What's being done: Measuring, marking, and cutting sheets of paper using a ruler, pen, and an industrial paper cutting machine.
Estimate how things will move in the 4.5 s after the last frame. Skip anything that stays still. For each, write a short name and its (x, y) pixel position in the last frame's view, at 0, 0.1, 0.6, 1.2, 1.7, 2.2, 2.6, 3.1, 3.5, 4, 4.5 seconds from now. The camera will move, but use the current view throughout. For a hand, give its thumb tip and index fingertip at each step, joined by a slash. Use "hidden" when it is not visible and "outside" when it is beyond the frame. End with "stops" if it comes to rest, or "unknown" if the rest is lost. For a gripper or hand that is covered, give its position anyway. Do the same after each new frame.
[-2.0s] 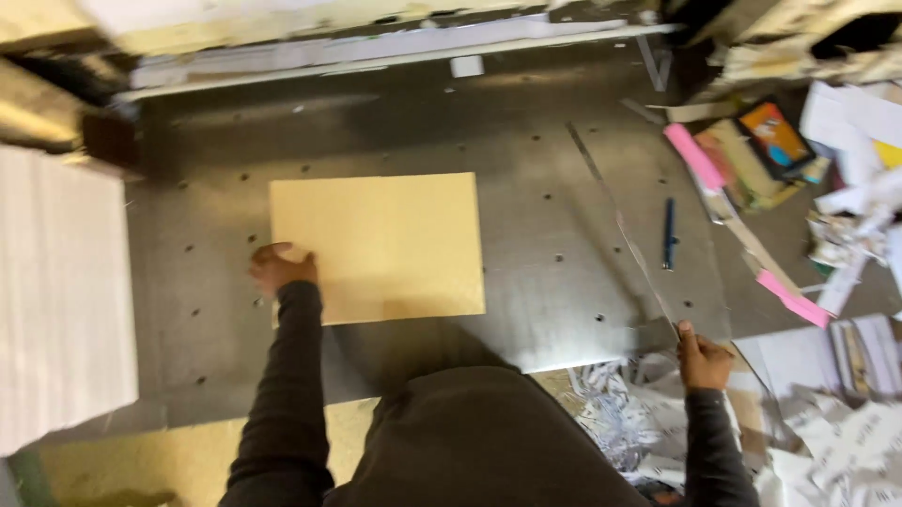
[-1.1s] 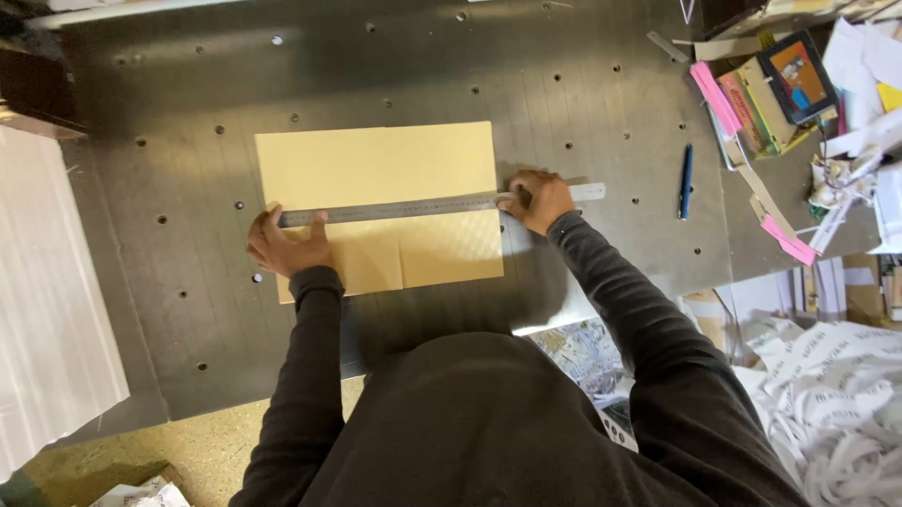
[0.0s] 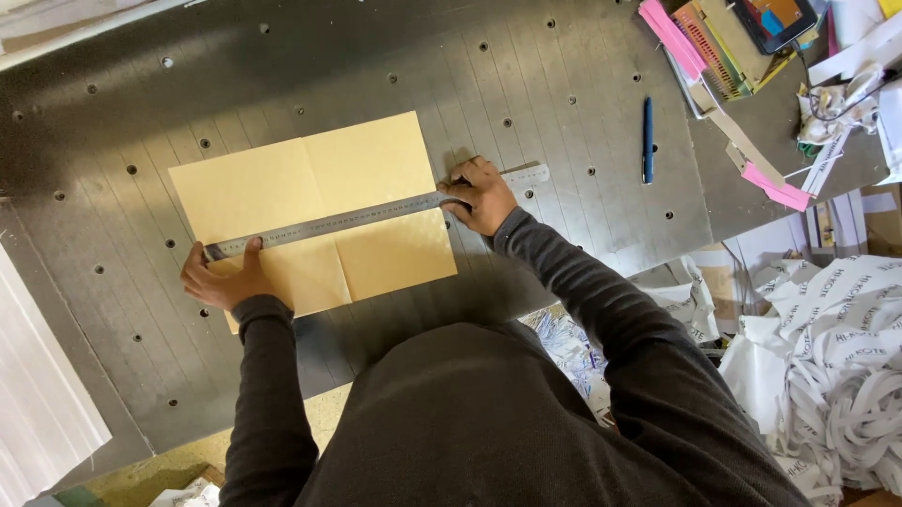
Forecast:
steel ruler: (378, 213) (379, 212) (378, 213) (368, 217) (356, 225) stops
blue pen: (648, 139) (648, 139) (648, 139) (648, 139) (639, 132) (522, 130) (393, 172) (345, 207) stops
right hand: (440, 203)/(439, 188) (440, 204)/(439, 189) (442, 204)/(442, 191) (491, 176)/(498, 158) (639, 166)/(646, 144) (544, 135)/(541, 133) (389, 166)/(378, 162) (319, 219)/(316, 217) stops

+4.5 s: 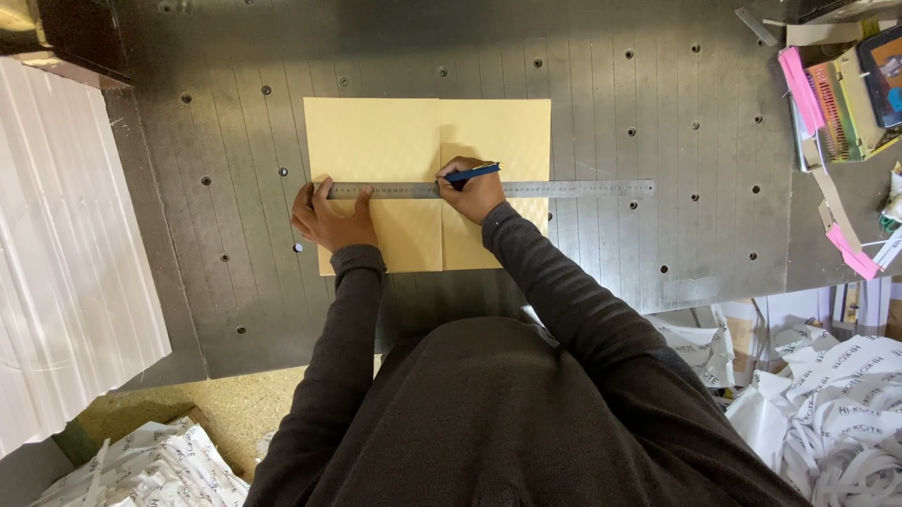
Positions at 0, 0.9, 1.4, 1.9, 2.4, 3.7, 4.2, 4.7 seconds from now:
yellow paper stack: (428, 183) (428, 183) (428, 183) (447, 229) (432, 265) (475, 202) (248, 24) outside
steel ruler: (503, 190) (488, 191) (652, 162) (731, 183) stops
blue pen: (469, 173) (507, 214) (654, 201) (728, 187) stops
left hand: (370, 185)/(328, 180) (370, 186)/(328, 181) (370, 187)/(326, 181) (407, 199)/(380, 175) (380, 294)/(344, 293) (386, 228)/(388, 223) (192, 141)/(158, 169) (225, 129)/(192, 126)
right hand: (439, 183)/(437, 178) (498, 194)/(490, 179) (646, 191)/(658, 166) (582, 166)/(583, 144) (498, 220)/(504, 206) (547, 213)/(548, 204) outside outside

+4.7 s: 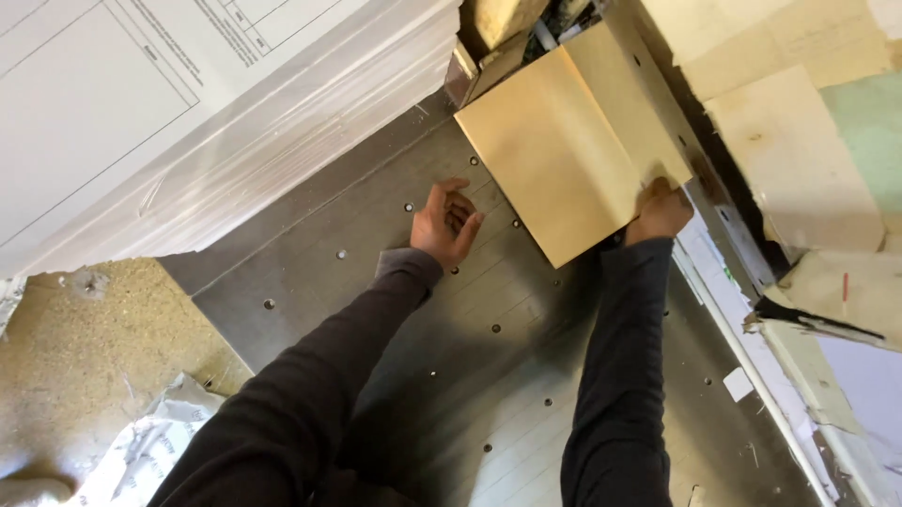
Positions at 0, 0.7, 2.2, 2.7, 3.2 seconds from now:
left hand: (479, 211)/(464, 180) (535, 206)/(551, 191) (604, 196)/(615, 140) (550, 240)/(579, 205) (538, 237)/(574, 207)
right hand: (644, 187)/(643, 191) (685, 165)/(691, 168) unknown

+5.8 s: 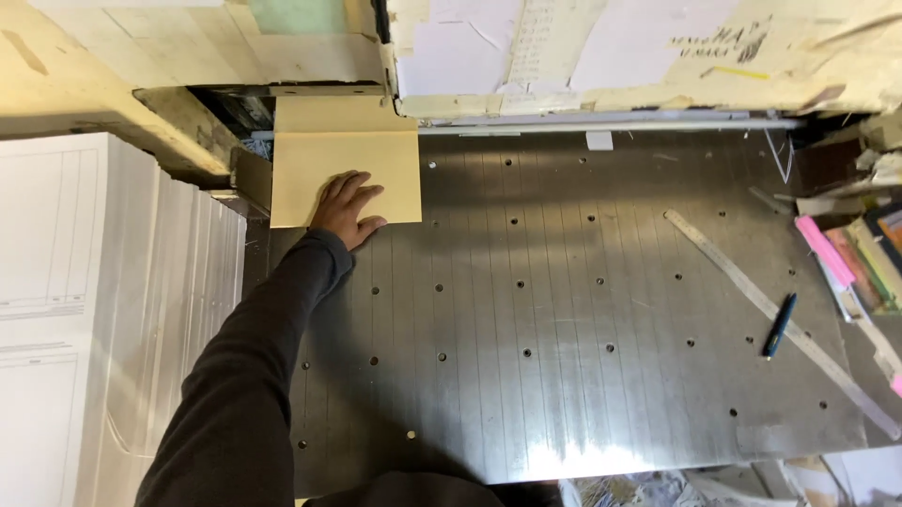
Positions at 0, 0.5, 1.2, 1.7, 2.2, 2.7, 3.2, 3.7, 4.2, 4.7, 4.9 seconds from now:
yellow paper stack: (347, 158) (345, 167) (345, 185) (345, 185) (345, 185) (345, 185) (345, 185) (345, 185) (357, 223) (374, 253) (404, 286)
left hand: (386, 219)/(384, 186) (392, 239)/(379, 197) (339, 470)/(361, 481) (342, 460)/(369, 479) (346, 460)/(372, 475) (347, 461)/(374, 481) (348, 462)/(361, 480) (350, 241)/(317, 223) (359, 241)/(323, 213) (381, 278)/(344, 246) (409, 309)/(376, 275)

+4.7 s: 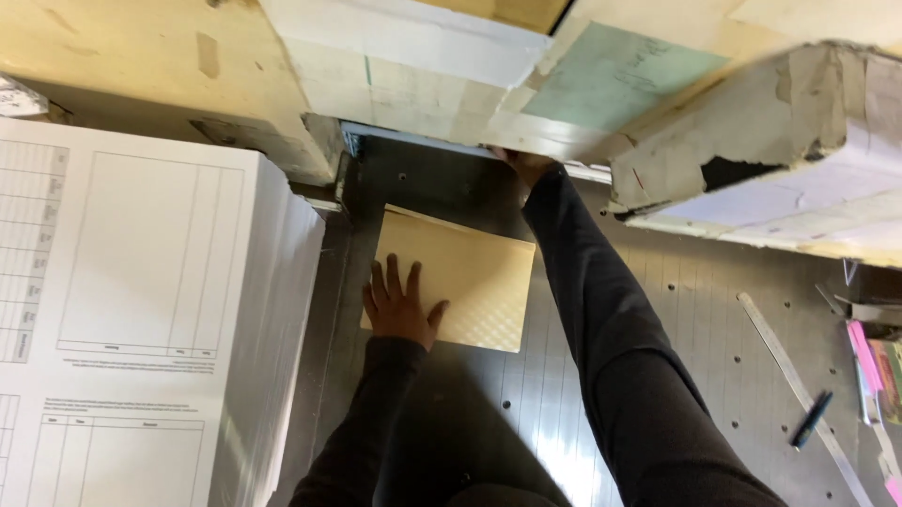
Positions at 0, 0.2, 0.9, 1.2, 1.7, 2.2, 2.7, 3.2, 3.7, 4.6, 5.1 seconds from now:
yellow paper stack: (451, 282) (478, 323) (511, 435) (482, 376) (475, 419) (473, 397) (452, 407) (504, 411) outside outside outside
yellow half-size paper stack: hidden (503, 165) (761, 452) (536, 462) (544, 475) (487, 457) (463, 447) (506, 447) outside outside (697, 502)
thin yellow paper strip: (459, 225) (459, 225) (459, 225) (459, 225) (459, 225) (459, 225) (600, 232) (761, 395) stops
thin yellow paper strip: hidden hidden (665, 301) (728, 366) stops
thin yellow paper strip: hidden hidden hidden (756, 441) (756, 441) (756, 441) (756, 441) outside outside hidden hidden
left hand: (449, 306)/(417, 267) (475, 345)/(446, 304) (497, 451)/(468, 404) (449, 416)/(443, 400) (466, 445)/(490, 369) (432, 436)/(437, 386) (419, 473)/(407, 412) (463, 453)/(463, 398) (593, 474)/(580, 411) (650, 489)/(680, 490) (638, 472)/(646, 433)
right hand: (496, 149)/(518, 130) (533, 211)/(553, 198) outside outside/(605, 498) outside/(607, 499) (535, 501)/(541, 481) (575, 351)/(609, 316) outside outside outside outside/(804, 503)

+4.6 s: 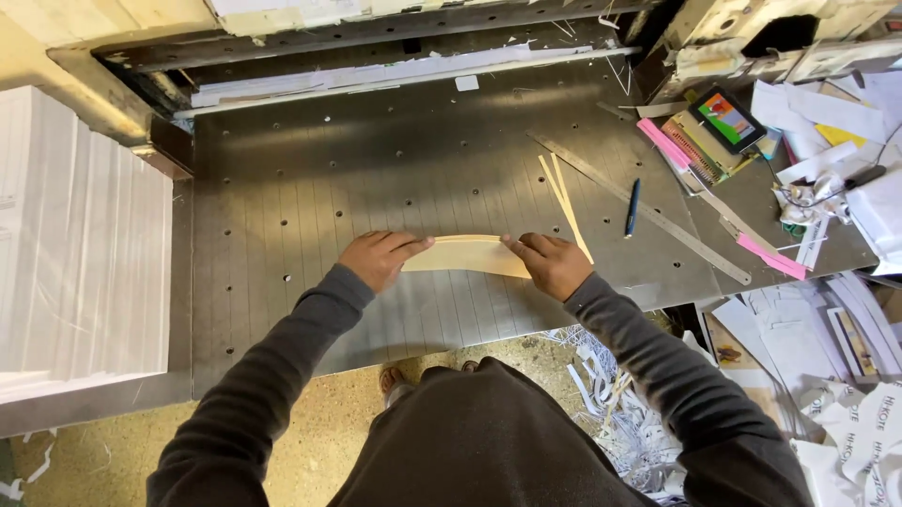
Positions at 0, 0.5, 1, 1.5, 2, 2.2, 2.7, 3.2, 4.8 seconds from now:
yellow paper stack: (462, 255) (459, 254) (465, 239) (466, 240) (461, 235) (462, 237) (461, 243) (421, 233) (308, 103)
yellow half-size paper stack: (462, 258) (459, 256) (465, 241) (466, 243) (461, 237) (462, 240) (462, 245) (421, 233) (308, 103)
left hand: (408, 252)/(427, 242) (400, 246)/(392, 213) (423, 239)/(411, 225) (428, 249)/(415, 236) (421, 247)/(406, 239) (420, 249)/(409, 243) (425, 248)/(415, 241) (380, 300)/(389, 295) (244, 113)/(243, 118)
right hand: (524, 250)/(508, 242) (525, 255)/(540, 226) (501, 247)/(512, 237) (497, 253)/(511, 246) (487, 241)/(501, 231) (503, 240)/(508, 228) (468, 225)/(466, 223) (458, 246)/(462, 253) (342, 84)/(365, 73)

